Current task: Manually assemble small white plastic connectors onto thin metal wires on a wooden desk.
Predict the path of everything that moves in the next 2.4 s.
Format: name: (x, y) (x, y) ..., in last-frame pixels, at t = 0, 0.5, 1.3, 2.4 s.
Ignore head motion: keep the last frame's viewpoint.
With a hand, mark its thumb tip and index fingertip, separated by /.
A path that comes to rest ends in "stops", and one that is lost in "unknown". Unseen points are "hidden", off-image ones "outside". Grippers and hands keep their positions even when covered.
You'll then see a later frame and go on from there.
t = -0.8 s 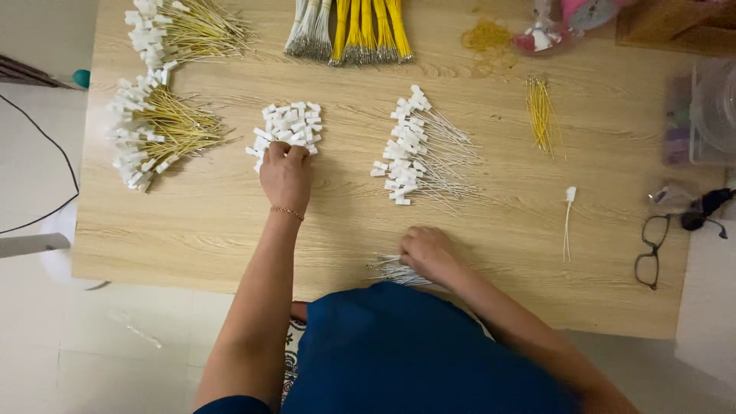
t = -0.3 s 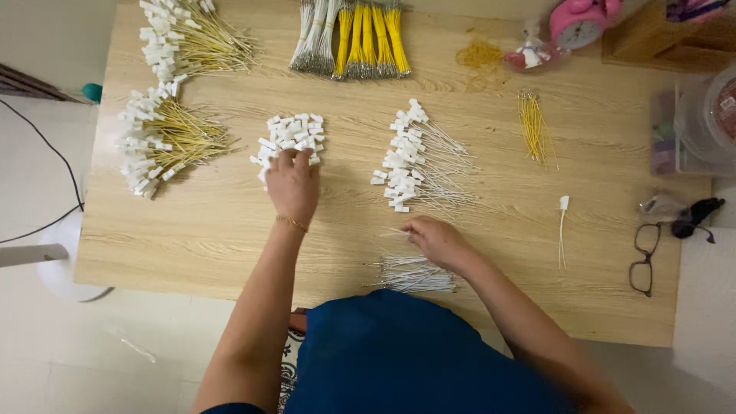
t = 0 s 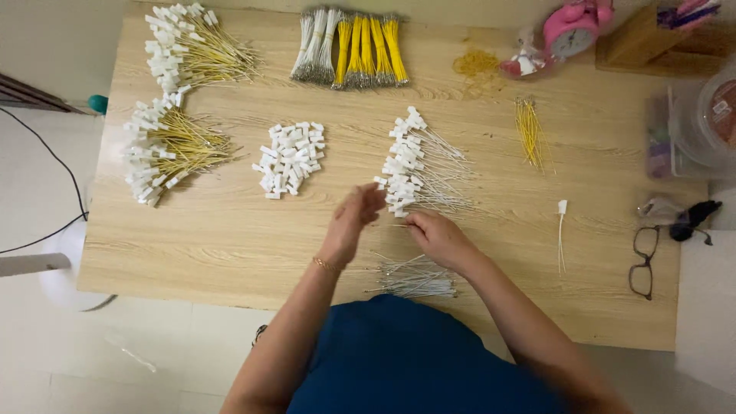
single thin white wire: (393, 225) (417, 265) stops
left hand: (352, 186)/(378, 183) (328, 192)/(328, 183) (312, 183)/(309, 181) (323, 185)/(322, 183)
right hand: (413, 233)/(406, 229) (419, 239)/(416, 231) (433, 228)/(431, 228) (415, 200)/(415, 200)

